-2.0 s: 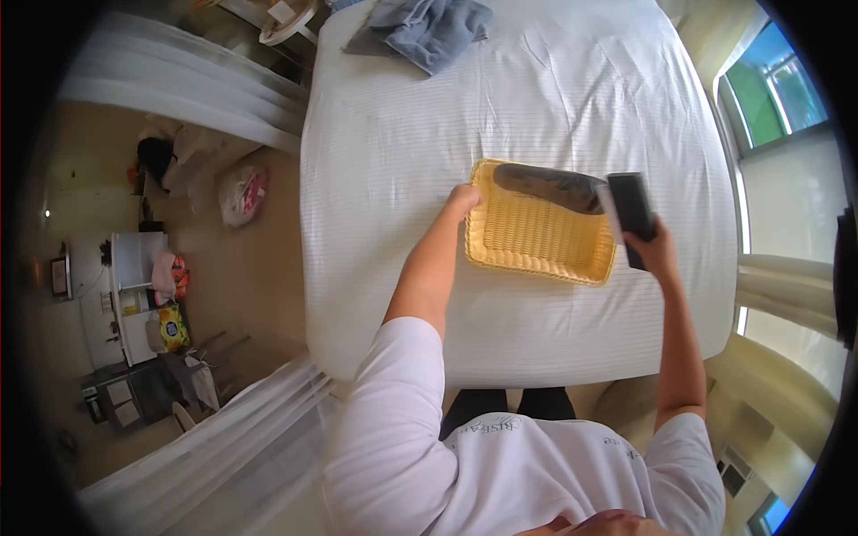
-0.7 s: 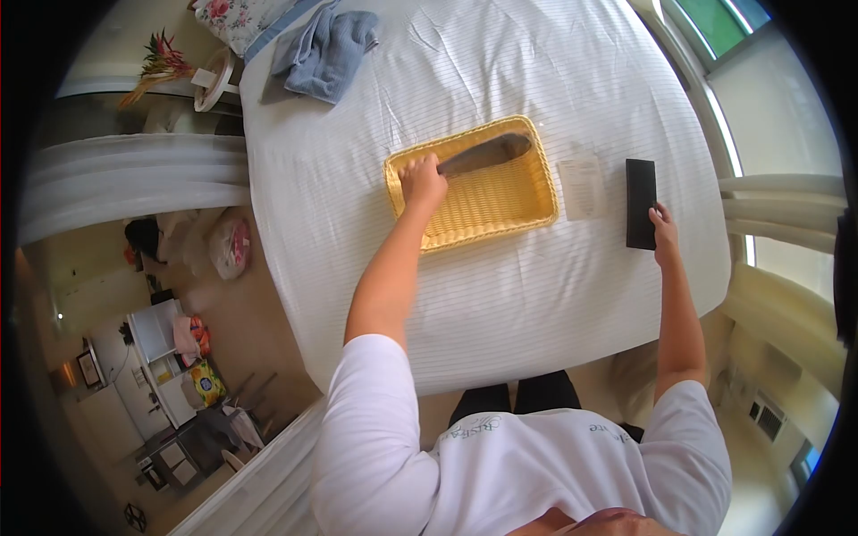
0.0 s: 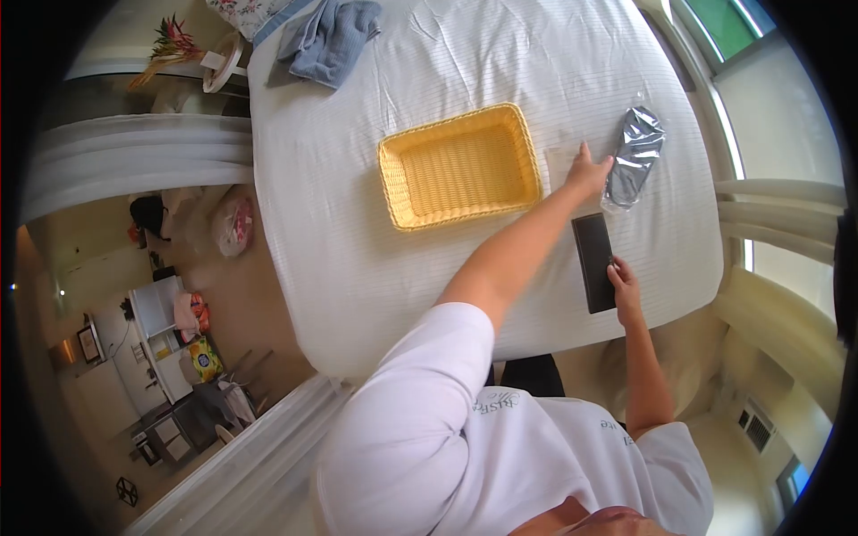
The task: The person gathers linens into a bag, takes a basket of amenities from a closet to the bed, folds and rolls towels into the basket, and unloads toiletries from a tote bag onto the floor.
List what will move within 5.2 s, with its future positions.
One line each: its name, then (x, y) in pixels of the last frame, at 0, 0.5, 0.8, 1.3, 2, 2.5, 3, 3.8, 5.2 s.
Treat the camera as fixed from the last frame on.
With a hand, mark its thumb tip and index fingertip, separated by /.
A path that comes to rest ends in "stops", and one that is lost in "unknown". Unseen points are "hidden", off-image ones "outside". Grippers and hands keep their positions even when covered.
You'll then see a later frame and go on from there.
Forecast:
black amenities box: (595, 263) (507, 271) (357, 410) (289, 439) (272, 465) (264, 453) (275, 388) (295, 177) (294, 178)
dark blue-gray waffle towel: (332, 40) (332, 40) (332, 40) (332, 40) (332, 40) (332, 40) (332, 40) (332, 40) (205, 67)
light gray waffle towel: (282, 67) (282, 67) (282, 67) (282, 67) (282, 67) (282, 67) (282, 67) (282, 67) (179, 134)
left hand: (605, 161)/(589, 149) (473, 288)/(471, 260) (334, 435)/(327, 439) (260, 458)/(255, 456) (242, 487)/(239, 480) (230, 475)/(229, 468) (228, 422)/(231, 410) (329, 263)/(329, 269) (340, 261)/(330, 259)
right hand: (610, 265)/(610, 254) (563, 275)/(534, 260) (383, 360)/(364, 340) (307, 384)/(302, 392) (276, 394)/(266, 399) (264, 395)/(257, 398) (280, 318)/(272, 341) (305, 155)/(321, 150) (171, 55)/(189, 30)

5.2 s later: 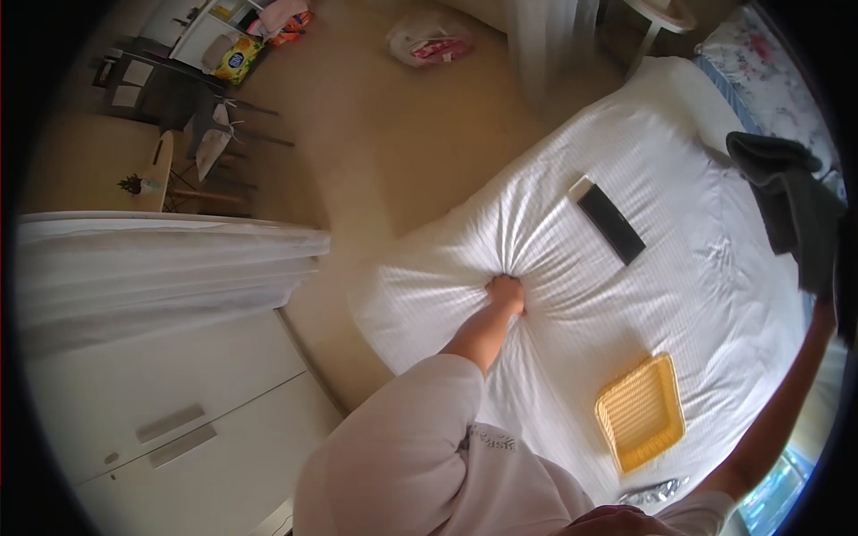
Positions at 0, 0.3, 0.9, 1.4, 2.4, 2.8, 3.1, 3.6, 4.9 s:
dark blue-gray waffle towel: (808, 221) (811, 367) (554, 428) (494, 514) outside outside outside outside (541, 403)
light gray waffle towel: (767, 167) (739, 252) (421, 347) (439, 339) stops
left hand: (523, 313)/(513, 284) (504, 314)/(497, 285) (382, 317)/(362, 301) (435, 438)/(443, 397) outside outside outside (67, 433)/(61, 420) (435, 320)/(419, 308)

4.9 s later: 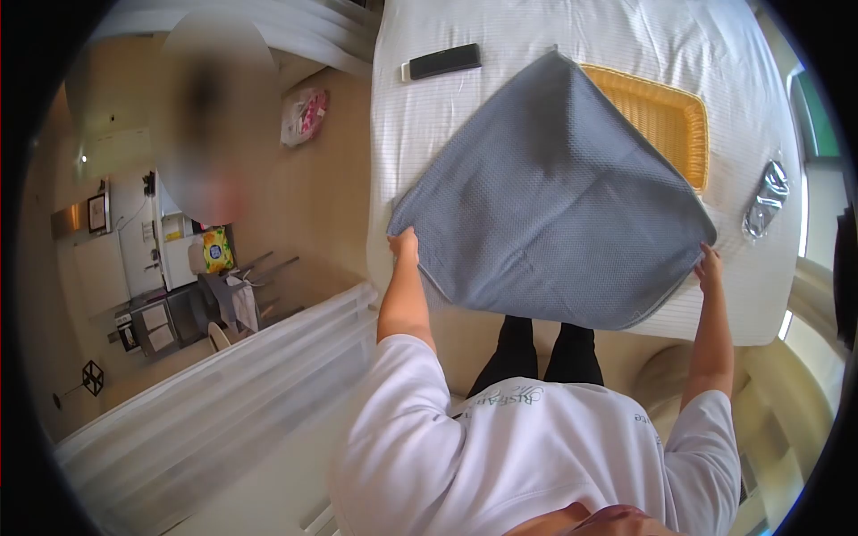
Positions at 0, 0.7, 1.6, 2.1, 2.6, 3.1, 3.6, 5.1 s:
dark blue-gray waffle towel: (552, 208) (573, 200) (545, 207) (537, 223) (540, 210) (569, 232) (583, 222) (541, 265)
left hand: (409, 230)/(397, 236) (581, 245)/(569, 230) (502, 229)/(496, 224) (479, 231)/(482, 230) (495, 262)/(489, 245) (476, 318)/(471, 308) (568, 271)/(564, 259) (454, 292)/(472, 278)
right hand: (702, 242)/(701, 245) (670, 249)/(675, 252) (596, 237)/(601, 238) (600, 248)/(605, 242) (515, 247)/(527, 225) (712, 256)/(712, 249) (708, 303)/(711, 302) (637, 302)/(633, 276)

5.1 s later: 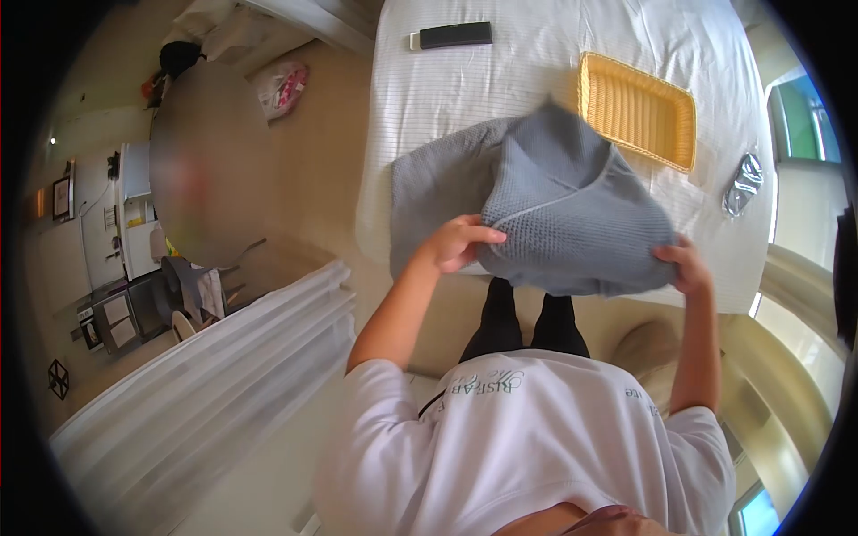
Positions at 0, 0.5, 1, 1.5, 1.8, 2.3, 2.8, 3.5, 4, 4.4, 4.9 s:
dark blue-gray waffle towel: (576, 214) (508, 71) (498, 171) (503, 200) (503, 203) (501, 187) (496, 175) (499, 188) (499, 181) (502, 183) (506, 226)
left hand: (500, 236)/(510, 227) (376, 142)/(362, 107) (451, 247)/(455, 237) (456, 260)/(456, 253) (463, 237)/(464, 244) (491, 154)/(473, 138) (504, 142)/(500, 136) (505, 171)/(503, 166) (498, 162)/(501, 157) (506, 193)/(502, 180) (514, 221)/(512, 238)
right hand: (659, 250)/(648, 231) (650, 112)/(656, 74) (554, 249)/(564, 221) (554, 251)/(543, 238) (519, 254)/(500, 222) (518, 189)/(505, 174) (510, 182)/(501, 158) (517, 157)/(520, 154) (518, 151)/(515, 139) (507, 151)/(507, 141) (521, 222)/(515, 204)

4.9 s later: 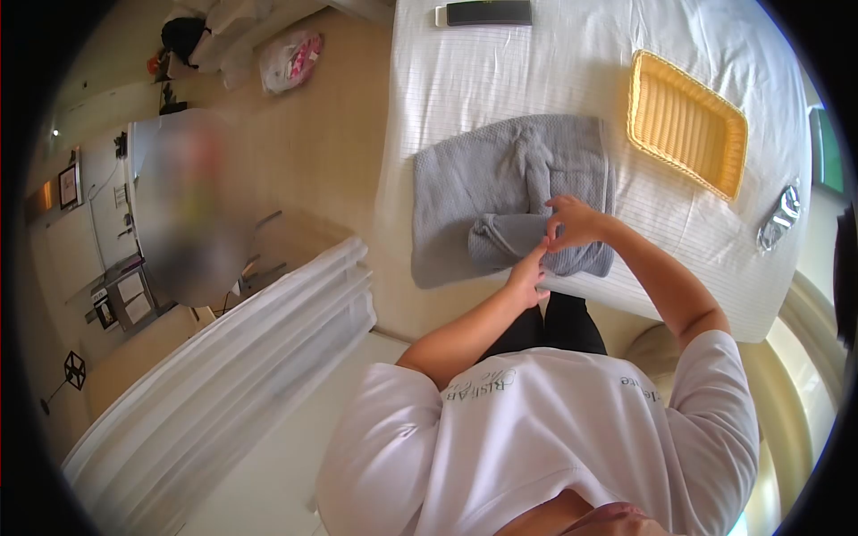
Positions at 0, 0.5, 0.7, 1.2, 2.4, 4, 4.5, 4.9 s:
dark blue-gray waffle towel: (536, 243) (619, 224) (688, 192) (745, 114) (726, 136) stops
light gray waffle towel: (496, 181) (496, 181) (496, 181) (496, 181) (514, 183) (168, 390) (367, 176) (436, 220)
left hand: (546, 242)/(541, 253) (589, 233)/(597, 233) (670, 172)/(683, 178) (742, 100)/(742, 111) (576, 259)/(582, 226) (56, 398)/(44, 363) (76, 158)/(85, 129) (231, 218)/(232, 203)
right hand: (553, 241)/(548, 221) (654, 221)/(628, 211) (724, 220)/(692, 200) (750, 140)/(776, 131) (597, 210)/(601, 211) unknown

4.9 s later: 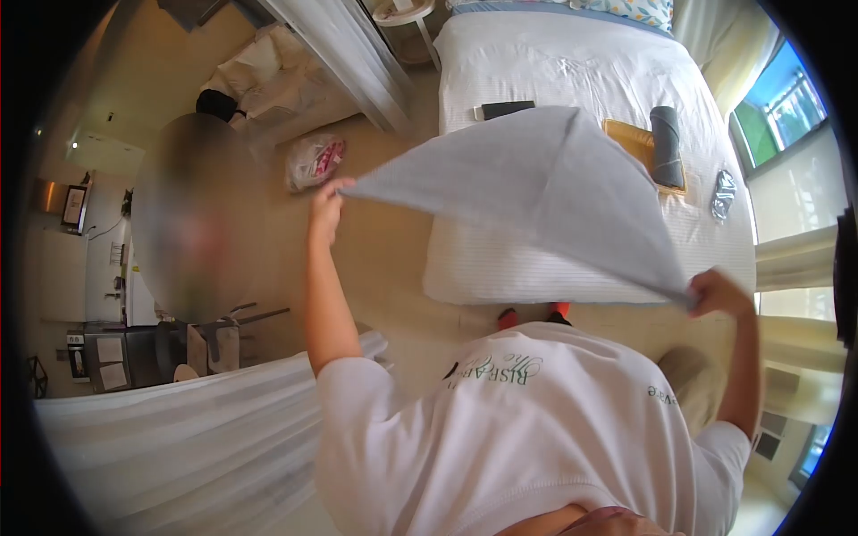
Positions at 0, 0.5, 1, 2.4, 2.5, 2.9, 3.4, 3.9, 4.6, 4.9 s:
light gray waffle towel: (536, 188) (521, 224) (540, 197) (562, 156) (573, 141) (553, 149) (542, 191) (547, 232) (547, 211) (546, 196)
left hand: (343, 200)/(352, 184) (384, 260)/(385, 257) (530, 214)/(525, 202) (507, 164)/(505, 152) (511, 140)/(506, 123) (505, 231)/(495, 219) (516, 266)/(522, 237) (522, 294)/(521, 296) (539, 259)/(540, 236) (540, 225)/(532, 206)
right hand: (694, 321)/(697, 301) (578, 344)/(575, 341) (611, 205)/(618, 211) (638, 151)/(627, 142) (641, 139)/(634, 124) (601, 227)/(609, 221) (574, 268)/(562, 242) (577, 275)/(568, 266) (566, 251)/(552, 244) (557, 225)/(552, 207)

